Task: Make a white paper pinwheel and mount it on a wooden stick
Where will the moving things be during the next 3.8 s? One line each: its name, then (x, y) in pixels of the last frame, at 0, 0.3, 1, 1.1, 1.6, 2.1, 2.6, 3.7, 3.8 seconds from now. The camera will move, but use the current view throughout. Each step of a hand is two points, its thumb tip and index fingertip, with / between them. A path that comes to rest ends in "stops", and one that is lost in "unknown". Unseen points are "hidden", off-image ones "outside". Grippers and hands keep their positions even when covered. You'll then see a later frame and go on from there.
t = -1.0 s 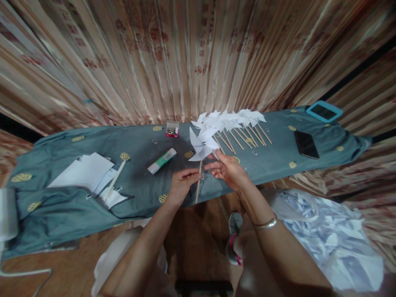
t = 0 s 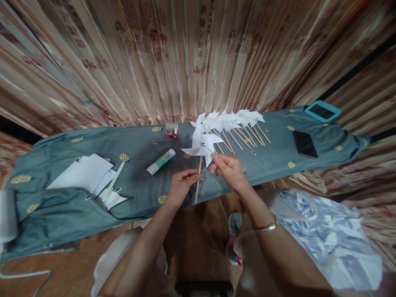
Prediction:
white paper pinwheel on a wooden stick: (202, 148) (203, 149) (204, 149) (206, 151) (213, 155) (210, 152) (208, 152) (197, 124) (196, 125)
left hand: (203, 176)/(200, 172) (204, 176)/(201, 172) (204, 176)/(201, 173) (206, 178)/(203, 174) (210, 183)/(206, 178) (208, 180)/(204, 176) (206, 179)/(203, 175) (188, 165)/(186, 160) (189, 166)/(187, 160)
right hand: (212, 155)/(211, 169) (208, 158)/(210, 173) (223, 150)/(222, 159) (230, 145)/(228, 148) (223, 148)/(223, 152) (219, 150)/(221, 156) (215, 154)/(216, 158) (198, 163)/(201, 170) (200, 158)/(204, 165)

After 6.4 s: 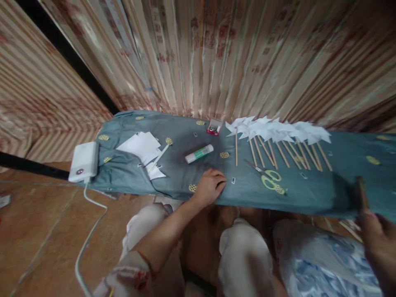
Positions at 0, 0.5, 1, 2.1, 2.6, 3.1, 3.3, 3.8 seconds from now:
black smartphone: hidden hidden hidden hidden (195, 155) (206, 157) (215, 159) (235, 166)
left hand: (226, 183)/(229, 182) (222, 216)/(226, 189) unknown

